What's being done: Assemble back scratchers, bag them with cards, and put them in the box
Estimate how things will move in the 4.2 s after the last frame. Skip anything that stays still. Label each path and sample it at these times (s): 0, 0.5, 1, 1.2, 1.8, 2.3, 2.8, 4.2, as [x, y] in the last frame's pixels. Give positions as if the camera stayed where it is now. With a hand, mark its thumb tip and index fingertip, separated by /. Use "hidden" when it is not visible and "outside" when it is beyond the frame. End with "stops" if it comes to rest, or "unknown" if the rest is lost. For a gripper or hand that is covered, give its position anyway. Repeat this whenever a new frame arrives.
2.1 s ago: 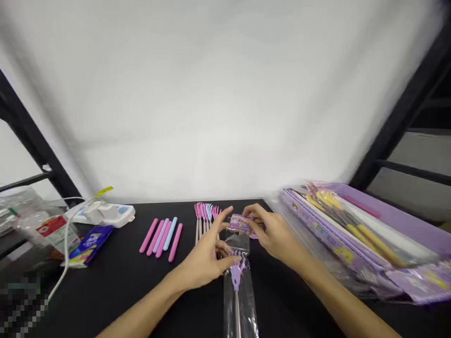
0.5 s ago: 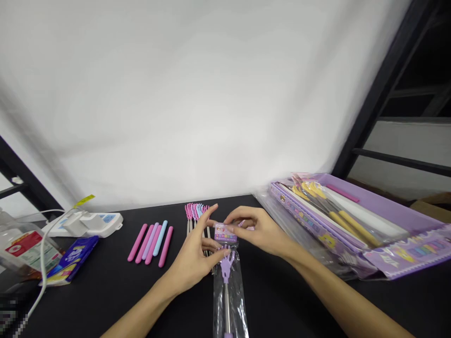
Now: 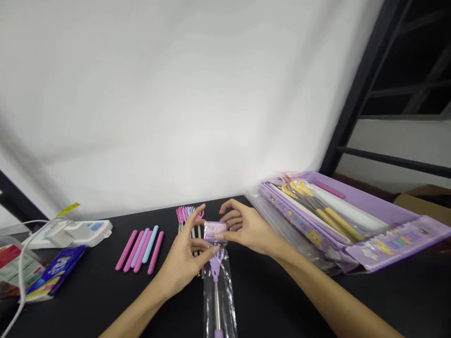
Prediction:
purple back scratcher: [216, 299] [284, 196] [324, 207] hidden hidden hidden hidden hidden
clear plastic bag: [218, 289] [297, 186] [329, 200] [327, 195] [273, 205] stops
small pink and purple card: [215, 230] [244, 161] [284, 174] [284, 175] [277, 175] stops
telescopic rod with pink claw: [193, 219] [193, 219] [193, 219] [193, 219] [197, 247] [214, 241] [219, 203] [204, 215]
pink handle grip: [156, 253] [156, 253] [156, 253] [156, 253] [155, 256] [168, 237] [190, 224] [183, 224]
left hand: [217, 245]/[203, 207] [245, 185]/[233, 169] [281, 219]/[280, 208] [261, 216]/[263, 210] [160, 224]/[164, 227] [166, 235]/[162, 247] [188, 231]/[195, 217] [184, 228]/[189, 223]
right hand: [218, 236]/[224, 215] [278, 191]/[276, 183] [317, 206]/[316, 200] [301, 190]/[302, 188] [202, 235]/[202, 228] [212, 235]/[209, 221] [228, 197]/[230, 196] [223, 201]/[219, 209]

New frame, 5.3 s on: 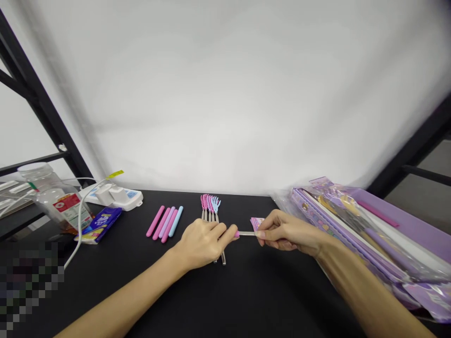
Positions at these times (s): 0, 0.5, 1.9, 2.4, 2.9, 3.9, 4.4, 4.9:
telescopic rod with pink claw: [250, 234] [243, 210] [214, 200] [196, 191] [199, 194] [240, 205] [254, 213] [259, 216]
pink handle grip: [233, 234] [205, 207] [92, 178] [58, 156] [85, 162] [168, 194] [220, 211] [233, 215]
left hand: [235, 233]/[233, 228] [210, 209]/[213, 202] [196, 189]/[193, 193] [179, 180]/[180, 184] [218, 204]/[232, 194] [212, 206]/[220, 199] [220, 214]/[223, 210] [236, 219]/[237, 212]
right hand: [254, 236]/[263, 248] [266, 216]/[270, 227] [278, 212]/[277, 220] [285, 213]/[287, 218] [255, 220]/[261, 224] [267, 215]/[280, 218] [271, 221]/[284, 221] [262, 224]/[263, 222]

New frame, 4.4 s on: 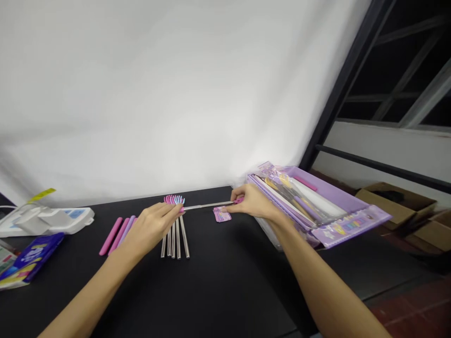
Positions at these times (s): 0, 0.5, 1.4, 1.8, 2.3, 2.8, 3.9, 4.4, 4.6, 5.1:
telescopic rod with pink claw: [210, 205] [213, 206] [197, 209] [190, 206] [160, 203] [164, 197] [219, 205] [199, 193] [190, 202] [178, 193]
pink handle grip: [178, 210] [190, 211] [123, 219] [85, 216] outside [32, 196] [195, 210] [137, 194] [97, 211] [30, 197]
left hand: [177, 213]/[182, 208] [193, 214]/[194, 208] [177, 209]/[183, 198] [177, 204]/[184, 195] [171, 201]/[176, 197] [175, 202]/[182, 195] [186, 214]/[189, 211] [146, 195]/[149, 191] [172, 205]/[181, 193] [137, 192]/[139, 190]
right hand: [224, 209]/[236, 206] [214, 213]/[219, 211] [222, 208]/[221, 210] [218, 204]/[219, 208] [228, 202]/[237, 206] [213, 210]/[227, 207] [218, 213]/[229, 209] [233, 198]/[244, 201] [219, 206]/[231, 206] [240, 196]/[255, 197]

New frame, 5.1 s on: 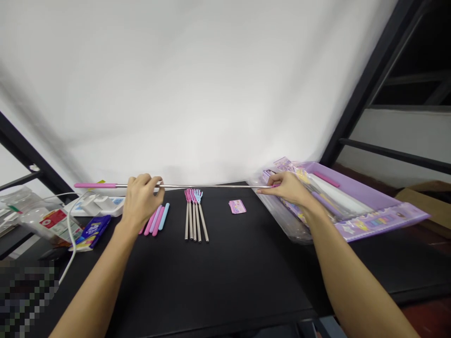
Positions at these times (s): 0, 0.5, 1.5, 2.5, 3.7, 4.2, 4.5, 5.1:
telescopic rod with pink claw: [197, 186] [227, 188] [221, 197] [225, 195] [221, 204] [225, 209] [227, 209] [221, 198]
pink handle grip: [96, 185] [178, 188] [201, 202] [198, 207] [196, 209] [201, 212] [204, 211] [204, 205]
clear plastic bag: hidden hidden hidden [245, 194] [263, 204] [256, 193] [258, 186] [256, 179]
left hand: [164, 184]/[166, 182] [184, 191]/[184, 186] [202, 204]/[203, 199] [208, 206]/[209, 212] [204, 209]/[203, 214] [207, 213]/[208, 213] [210, 212]/[209, 211] [203, 205]/[201, 208]
right hand: [254, 190]/[269, 191] [252, 192]/[265, 193] [270, 200]/[268, 196] [241, 190]/[244, 178] [242, 188]/[241, 185] [238, 183]/[249, 185] [239, 180]/[250, 184] [246, 172]/[251, 177]

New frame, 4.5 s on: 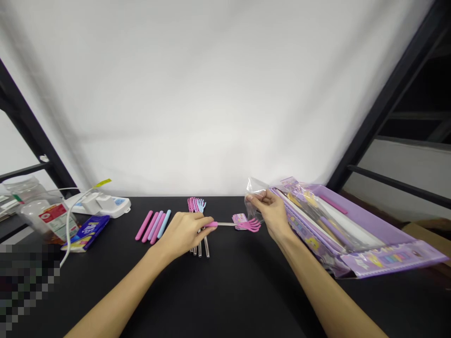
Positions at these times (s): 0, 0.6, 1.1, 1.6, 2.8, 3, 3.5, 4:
telescopic rod with pink claw: [233, 224] [226, 212] [226, 206] [238, 200] [248, 195] [250, 195] [257, 193] [248, 191]
pink handle grip: [209, 224] [208, 217] [208, 214] [216, 218] [223, 218] [224, 217] [236, 213] [230, 219]
clear plastic bag: [266, 205] [265, 197] [255, 202] [246, 199] [246, 200] [244, 204] [251, 200] [242, 205]
left hand: [215, 226]/[213, 224] [207, 218]/[204, 219] [207, 216]/[206, 214] [218, 220]/[219, 202] [225, 231]/[224, 229] [222, 228]/[214, 232] [216, 234]/[222, 212] [225, 228]/[218, 219]
right hand: [247, 196]/[258, 201] [256, 189]/[260, 193] [248, 193]/[251, 196] [238, 199]/[234, 201] [233, 209]/[232, 204] [234, 205]/[231, 204] [242, 199]/[242, 203] [231, 208]/[229, 208]

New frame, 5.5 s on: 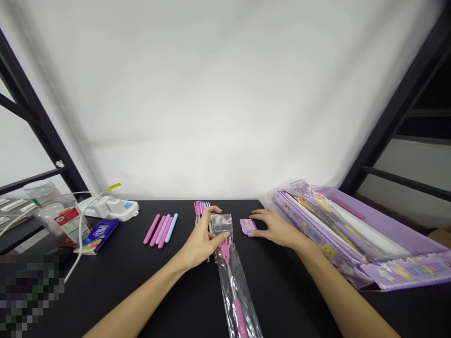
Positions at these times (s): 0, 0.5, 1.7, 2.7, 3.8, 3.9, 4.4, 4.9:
telescopic rod with pink claw: [230, 272] [229, 275] [229, 282] [228, 280] [330, 212] [333, 210] [325, 208] [325, 208]
pink handle grip: [240, 318] [238, 320] [231, 327] [231, 322] [371, 248] [375, 248] [355, 234] [355, 234]
clear plastic bag: [234, 282] [233, 282] [232, 289] [231, 285] [347, 227] [348, 223] [337, 218] [337, 218]
small pink and purple card: [248, 225] [250, 218] [237, 215] [230, 225] [306, 185] [306, 182] [301, 185] [301, 185]
left hand: [230, 232]/[223, 214] [232, 235]/[228, 216] [237, 243]/[235, 222] [235, 235]/[235, 227] [303, 218]/[296, 208] [304, 219]/[298, 211] [227, 205]/[227, 209] [179, 222]/[176, 224]
right hand: [248, 235]/[248, 219] [251, 222]/[249, 209] [238, 214]/[241, 214] [235, 219]/[237, 220] [336, 213]/[329, 204] [337, 215]/[331, 205] [255, 208]/[255, 208] [215, 239]/[216, 224]

